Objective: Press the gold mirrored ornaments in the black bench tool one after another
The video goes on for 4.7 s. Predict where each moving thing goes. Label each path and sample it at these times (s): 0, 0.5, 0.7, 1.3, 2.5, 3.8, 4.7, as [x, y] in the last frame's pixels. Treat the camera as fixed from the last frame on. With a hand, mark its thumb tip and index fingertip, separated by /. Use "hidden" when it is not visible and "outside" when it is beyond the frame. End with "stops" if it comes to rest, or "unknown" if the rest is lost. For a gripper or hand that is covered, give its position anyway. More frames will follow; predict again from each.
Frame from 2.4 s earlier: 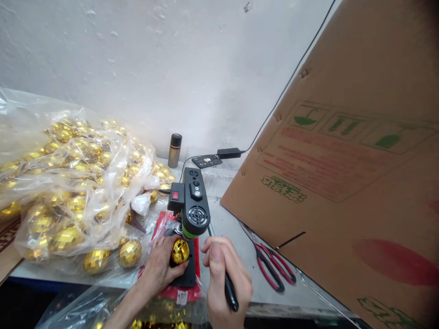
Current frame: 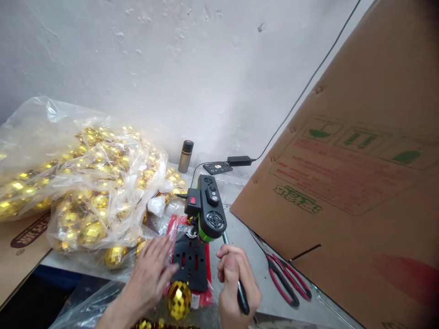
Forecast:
gold mirrored ball ornament: [142, 248] [141, 247] [141, 246] [157, 251] [188, 252] [192, 262] [193, 254]
left hand: [171, 265]/[174, 241] [143, 247]/[153, 241] [135, 255]/[144, 238] [161, 254]/[160, 239] [189, 259]/[185, 240] [189, 274]/[189, 251] [195, 265]/[194, 248]

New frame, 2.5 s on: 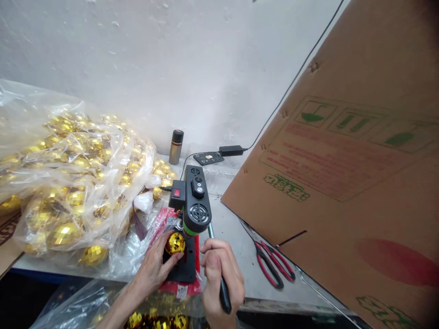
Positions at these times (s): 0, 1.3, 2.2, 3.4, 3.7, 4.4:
gold mirrored ball ornament: [176, 244] [180, 254] [181, 246] stops
bench tool lever with black grip: [219, 272] [225, 270] [224, 272] [217, 273] [216, 273] [211, 267]
left hand: [178, 250]/[175, 231] [178, 265]/[179, 242] [185, 255]/[184, 239] [184, 257]/[185, 239] [184, 257]/[185, 239] [185, 257]/[186, 235]
right hand: [214, 254]/[200, 271] [217, 245]/[204, 262] [216, 249]/[202, 265] [213, 259]/[198, 269] [213, 260]/[198, 271] [205, 262]/[193, 270]

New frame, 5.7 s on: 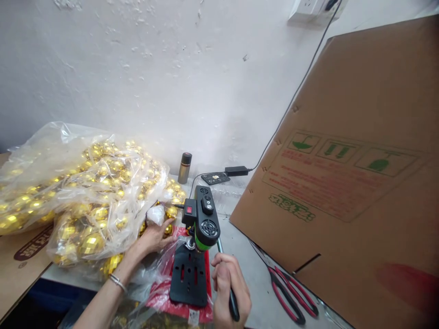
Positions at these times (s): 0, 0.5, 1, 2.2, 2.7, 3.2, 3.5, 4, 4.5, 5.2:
gold mirrored ball ornament: [167, 228] [174, 238] [186, 262] [190, 269] [191, 269] [192, 267] [192, 267] [193, 263] [189, 283] hidden
bench tool lever with black grip: [227, 282] [233, 272] [235, 272] [226, 288] [226, 288] [226, 288] [226, 288] [218, 283] [233, 273] [226, 279]
left hand: [171, 234]/[171, 224] [176, 231]/[177, 233] [189, 273]/[187, 252] [192, 281]/[192, 260] [193, 280]/[193, 258] [193, 280]/[193, 257] [193, 279]/[194, 257] [195, 278]/[195, 255] [187, 293]/[188, 258] unknown
right hand: [220, 267]/[208, 282] [227, 251]/[218, 273] [226, 249]/[219, 271] [222, 273]/[209, 285] [223, 274]/[209, 285] [222, 272]/[208, 284] [223, 273]/[209, 284] [218, 279]/[204, 287] [226, 251]/[214, 268] [222, 263]/[209, 278]

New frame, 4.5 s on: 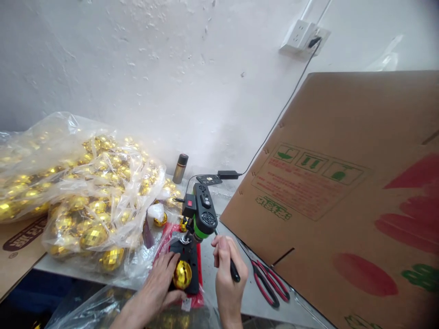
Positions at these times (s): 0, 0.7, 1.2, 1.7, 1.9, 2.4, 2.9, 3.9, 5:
gold mirrored ball ornament: [160, 219] hidden hidden hidden [173, 223] [170, 247] [180, 258] [184, 262] [185, 263]
bench tool lever with black grip: [228, 257] [221, 263] [221, 264] [221, 265] [222, 264] [222, 265] [223, 265] [221, 273] [220, 276]
right hand: [223, 239]/[212, 254] [218, 250]/[207, 263] [218, 250]/[207, 266] [219, 253]/[207, 268] [219, 252]/[207, 268] [220, 251]/[208, 266] [220, 254]/[208, 268] [218, 262]/[207, 272] [217, 265]/[205, 277]

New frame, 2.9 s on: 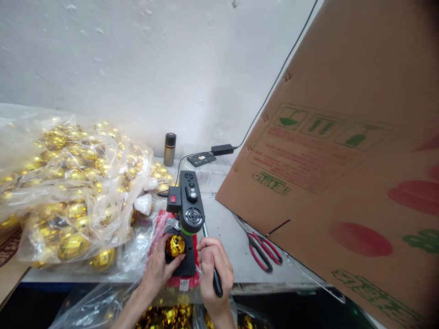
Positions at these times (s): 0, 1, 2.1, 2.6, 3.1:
left hand: [180, 253]/[172, 236] [182, 257]/[181, 240] [181, 258]/[181, 241] [183, 254]/[182, 238] [183, 252]/[180, 235]
right hand: [209, 250]/[196, 267] [209, 256]/[197, 268] [208, 257]/[197, 270] [206, 258]/[193, 267] [211, 241]/[199, 256]

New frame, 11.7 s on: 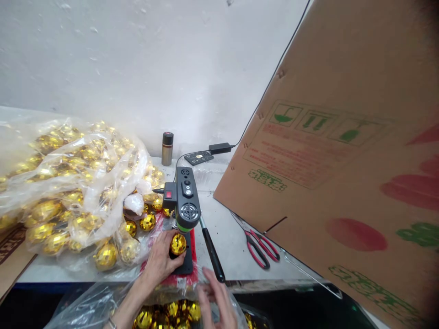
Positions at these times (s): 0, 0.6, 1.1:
bench tool lever with black grip: [212, 251] [209, 265] [209, 262]
right hand: [200, 289]/[202, 271] [205, 255]/[193, 264] [208, 254]/[193, 265]

